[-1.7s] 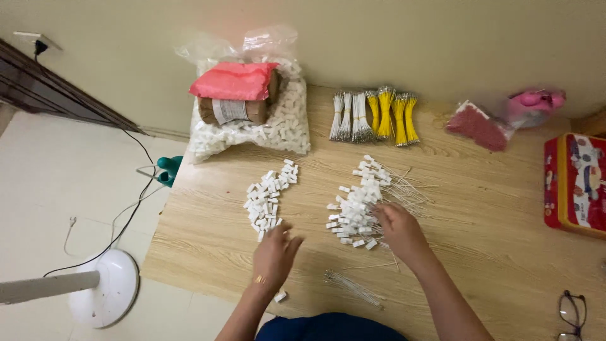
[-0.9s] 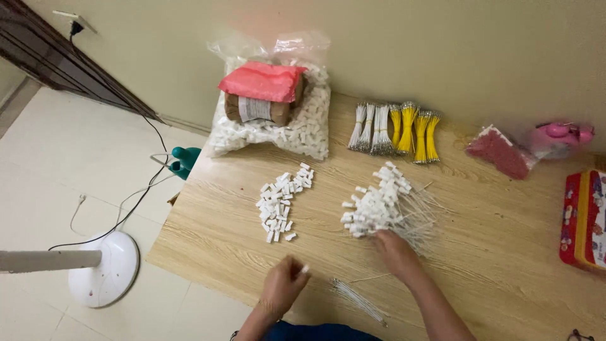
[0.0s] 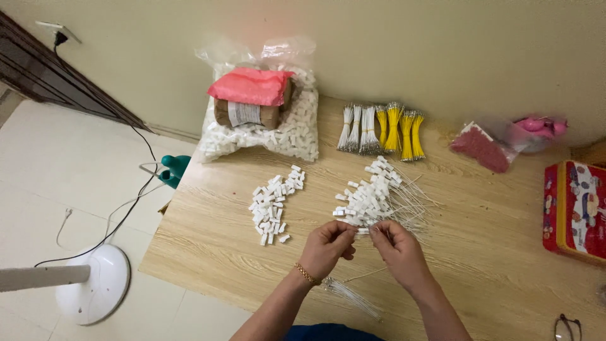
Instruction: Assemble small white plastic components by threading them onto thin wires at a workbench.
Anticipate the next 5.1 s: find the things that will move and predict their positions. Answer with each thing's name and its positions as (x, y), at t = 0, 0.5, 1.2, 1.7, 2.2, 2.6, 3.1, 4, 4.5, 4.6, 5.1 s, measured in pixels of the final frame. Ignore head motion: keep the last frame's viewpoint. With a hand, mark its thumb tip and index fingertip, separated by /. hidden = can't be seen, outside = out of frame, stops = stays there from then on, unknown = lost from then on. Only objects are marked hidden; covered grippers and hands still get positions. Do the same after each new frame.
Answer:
small bunch of thin white wires: (381, 230) (388, 235) (390, 233) (383, 235) (382, 236) (382, 236) (379, 233) (379, 228) (377, 237) (377, 238) (376, 245)
left hand: (353, 233)/(356, 236) (350, 230)/(354, 224) (352, 225)/(358, 218) (353, 229)/(352, 220) (347, 224)/(348, 219) (347, 225)/(347, 219) (350, 225)/(348, 219) (362, 221)/(353, 215) (346, 235)/(342, 220) (316, 238)/(314, 226) (298, 242)/(296, 236)
right hand: (374, 233)/(370, 234) (377, 237)/(374, 233) (377, 233)/(376, 228) (372, 238)/(374, 232) (370, 239)/(371, 235) (370, 237)/(370, 233) (371, 236)/(370, 231) (376, 229)/(372, 233) (355, 276)/(357, 269) (354, 279)/(358, 275) (369, 245)/(366, 247)

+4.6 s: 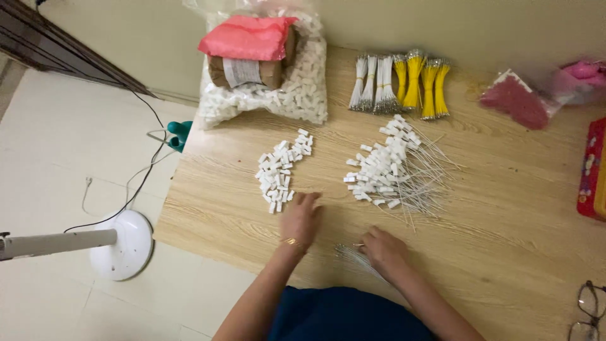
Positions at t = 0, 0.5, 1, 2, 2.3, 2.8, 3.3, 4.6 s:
small bunch of thin white wires: (385, 211) (384, 219) (387, 219) (386, 219) (388, 219) (389, 219) (380, 216) (397, 204)
small white plastic connector: (288, 215) (288, 215) (288, 215) (288, 215) (288, 215) (288, 215) (288, 215) (309, 202)
left hand: (321, 209)/(319, 196) (303, 212)/(301, 206) (360, 216)/(363, 211) (362, 215)/(364, 218) (353, 211)/(356, 208) (356, 214)/(358, 210) (359, 214)/(360, 213) (310, 202)/(312, 196)
right hand: (360, 250)/(365, 246) (376, 218)/(374, 219) (374, 226)/(371, 220) (375, 225)/(374, 220) (378, 222)/(378, 220) (378, 223)/(377, 221) (374, 221)/(375, 220) (391, 207)/(392, 203)

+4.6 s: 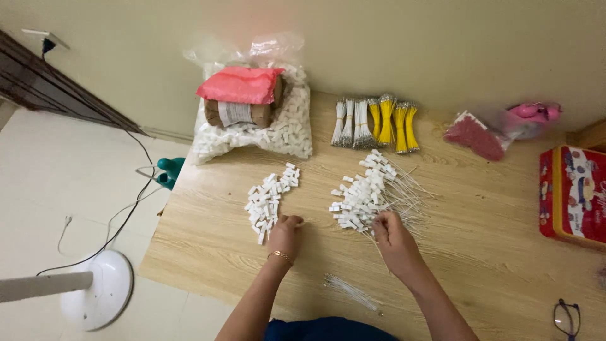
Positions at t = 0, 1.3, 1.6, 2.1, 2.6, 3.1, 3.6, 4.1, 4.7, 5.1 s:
small bunch of thin white wires: (380, 222) (373, 232) (375, 232) (374, 230) (374, 229) (375, 229) (377, 229) (374, 232) (365, 232) (372, 232)
small white plastic connector: (298, 224) (355, 227) (356, 228) (358, 227) (360, 229) (356, 229) (348, 226) stops
left hand: (299, 228)/(301, 222) (350, 228)/(352, 230) (352, 227)/(355, 232) (351, 227)/(352, 232) (354, 228)/(357, 233) (350, 225)/(353, 226) (339, 217)/(347, 222) (344, 221)/(350, 226) (345, 218)/(347, 225) (340, 216)/(345, 225)
right hand: (375, 225)/(375, 222) (364, 235)/(360, 233) (364, 234)/(361, 234) (365, 233)/(362, 235) (371, 227)/(366, 230) (364, 233)/(363, 232) (364, 233)/(363, 229) (361, 233)/(362, 233) (360, 237)/(361, 238) (363, 235)/(363, 231)

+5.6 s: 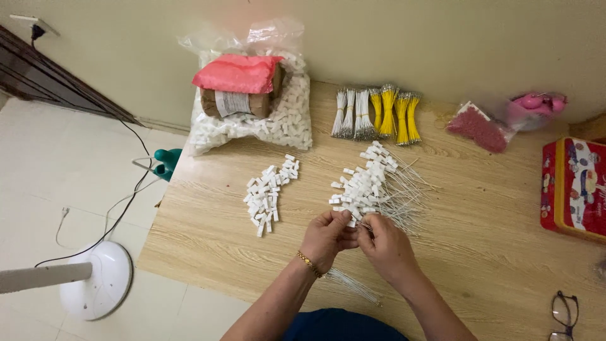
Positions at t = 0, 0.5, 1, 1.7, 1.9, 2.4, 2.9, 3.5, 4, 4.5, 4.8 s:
small bunch of thin white wires: (366, 227) (376, 224) (381, 220) (376, 223) (375, 223) (373, 225) (375, 225) (370, 226) stops
small white plastic connector: hidden hidden (284, 218) (284, 218) (284, 218) (284, 218) (284, 218) (284, 218) (284, 218) (284, 217) (335, 216)
left hand: (346, 214)/(346, 221) (291, 224)/(282, 216) (279, 222)/(276, 217) (345, 224)/(350, 213) (344, 223)/(349, 214) (344, 222)/(348, 215) (342, 222)/(346, 215) (346, 224)/(349, 219) (335, 224)/(334, 215) (287, 222)/(286, 217) (325, 215)/(333, 213)
right hand: (362, 231)/(365, 229) (375, 225)/(368, 223) (373, 222)/(374, 215) (368, 226)/(367, 221) (366, 228)/(365, 222) (366, 228)/(361, 220) (367, 231)/(367, 227) (365, 230)/(366, 229) (363, 225)/(360, 222) (360, 229)/(361, 229) (360, 228)/(357, 220)

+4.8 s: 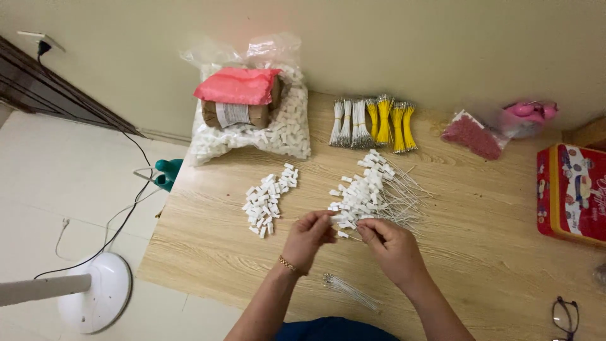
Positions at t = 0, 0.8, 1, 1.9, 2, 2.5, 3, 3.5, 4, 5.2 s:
bundle of metal-tipped white wires: (351, 292) (351, 292) (351, 292) (351, 292) (345, 281) (350, 275) (354, 267) (353, 273) (362, 258) (386, 238)
small white plastic connector: (336, 219) (351, 226) (354, 227) hidden hidden hidden hidden hidden hidden hidden
small white plastic connector: hidden hidden hidden hidden hidden hidden hidden hidden (311, 224) (346, 231)
left hand: (326, 219)/(334, 217) (339, 219)/(347, 220) (343, 220)/(348, 222) (286, 229)/(281, 220) (275, 236)/(265, 226) (274, 237)/(259, 227) (278, 231)/(269, 227) (284, 228)/(271, 222) (311, 230)/(309, 227) (340, 226)/(345, 226)
right hand: (361, 231)/(358, 224) (366, 235)/(366, 232) (366, 235)/(367, 234) (344, 271)/(354, 270) (337, 291)/(343, 270) (344, 280)/(348, 280) (340, 261)/(344, 256) (335, 265)/(344, 276) (359, 238)/(353, 245) (368, 240)/(365, 236)

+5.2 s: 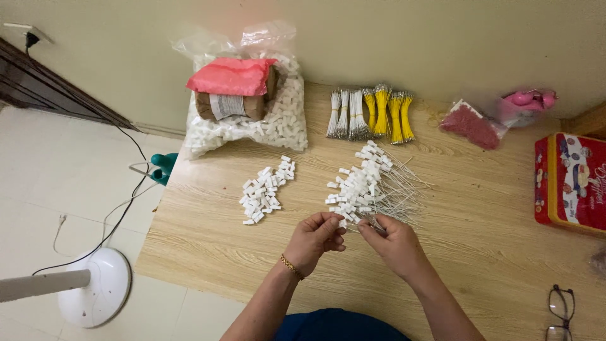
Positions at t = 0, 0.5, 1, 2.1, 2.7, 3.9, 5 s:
bundle of metal-tipped white wires: (379, 230) (380, 228) (376, 230) (365, 225) (373, 226) (393, 228) (385, 234)
small white plastic connector: (248, 223) (248, 223) (248, 223) (248, 223) (246, 221) (377, 252) (358, 221)
left hand: (335, 219)/(341, 218) (336, 220)/(347, 218) (335, 215)/(340, 203) (341, 222)/(339, 210) (261, 219)/(248, 209) (343, 248)/(345, 238) (350, 226)/(353, 216)
right hand: (363, 232)/(360, 228) (363, 228)/(363, 229) (359, 232)/(361, 231) (356, 229)/(360, 228) (364, 228)/(370, 237) (377, 228)/(376, 232) (371, 238)/(372, 232)

